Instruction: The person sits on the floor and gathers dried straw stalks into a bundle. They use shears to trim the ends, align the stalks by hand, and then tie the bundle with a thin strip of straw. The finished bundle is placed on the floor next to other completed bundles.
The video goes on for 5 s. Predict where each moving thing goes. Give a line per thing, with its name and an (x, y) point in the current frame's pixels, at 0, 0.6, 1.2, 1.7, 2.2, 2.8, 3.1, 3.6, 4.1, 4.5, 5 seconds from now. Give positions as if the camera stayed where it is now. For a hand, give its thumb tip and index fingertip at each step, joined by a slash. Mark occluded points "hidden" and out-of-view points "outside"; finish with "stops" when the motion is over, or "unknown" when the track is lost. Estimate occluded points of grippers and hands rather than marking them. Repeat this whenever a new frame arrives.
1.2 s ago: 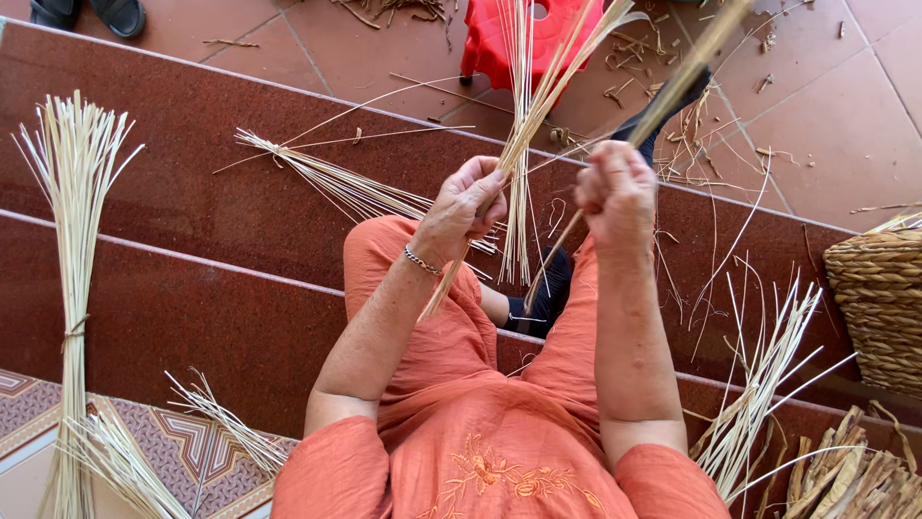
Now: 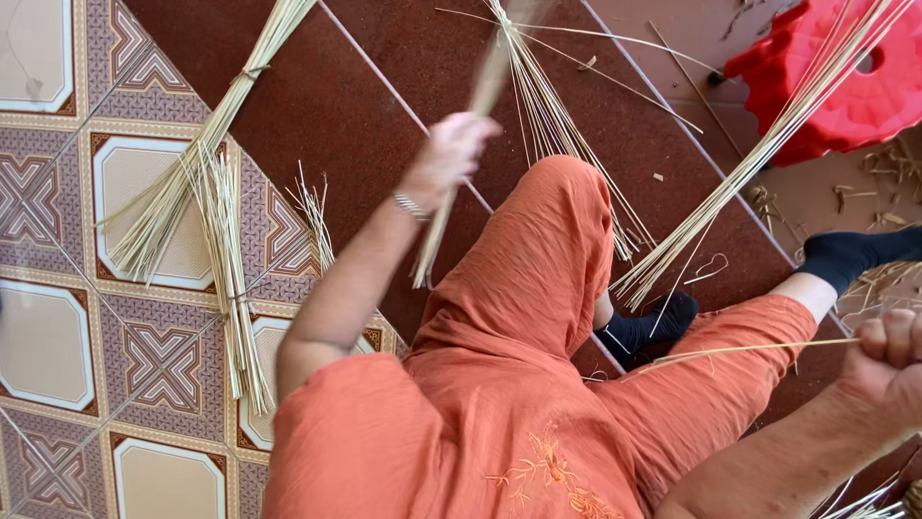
small bundle of straw stalks: (470, 137) (387, 205) (401, 206) stops
few thin straw stalks: (843, 342) (870, 338) (900, 333) (906, 401) (878, 437) (879, 492) (862, 501) (784, 348) (781, 429) (750, 361) (897, 405)
left hand: (490, 131)/(492, 136) (405, 216)/(385, 211) (514, 213)/(514, 207) (649, 325)/(643, 332) (616, 346)/(615, 358) (593, 323)/(596, 330) (590, 314)/(595, 318) (581, 280)/(586, 281) (594, 270)/(602, 267) (642, 167)/(658, 148) (717, 252)/(689, 220)

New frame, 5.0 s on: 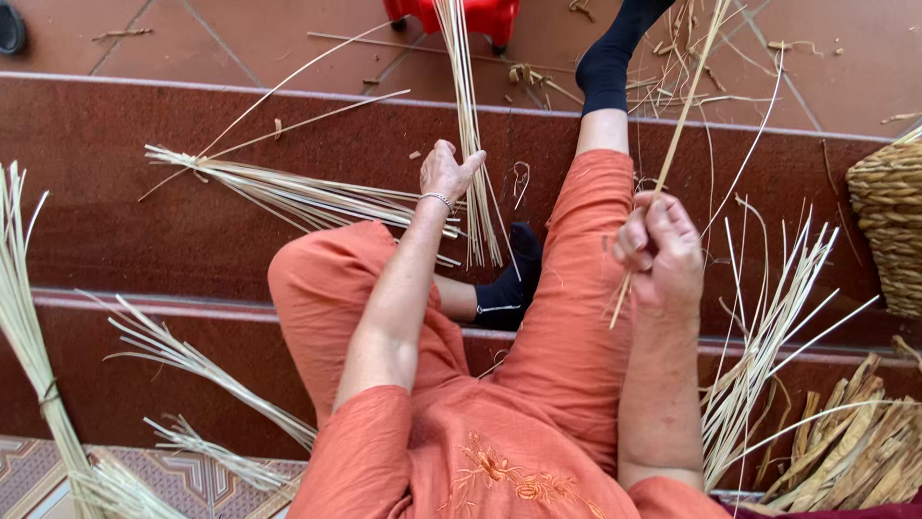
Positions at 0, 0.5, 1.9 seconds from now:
few thin straw stalks: (668, 159) (613, 116) hidden
long bundle of straw stalks: (465, 108) (452, 83) (448, 50)
left hand: (488, 149)/(451, 144) (473, 124)/(462, 127) (463, 137)/(478, 142)
right hand: (659, 202)/(640, 203) (602, 204)/(587, 199) (464, 52)/(472, 15)

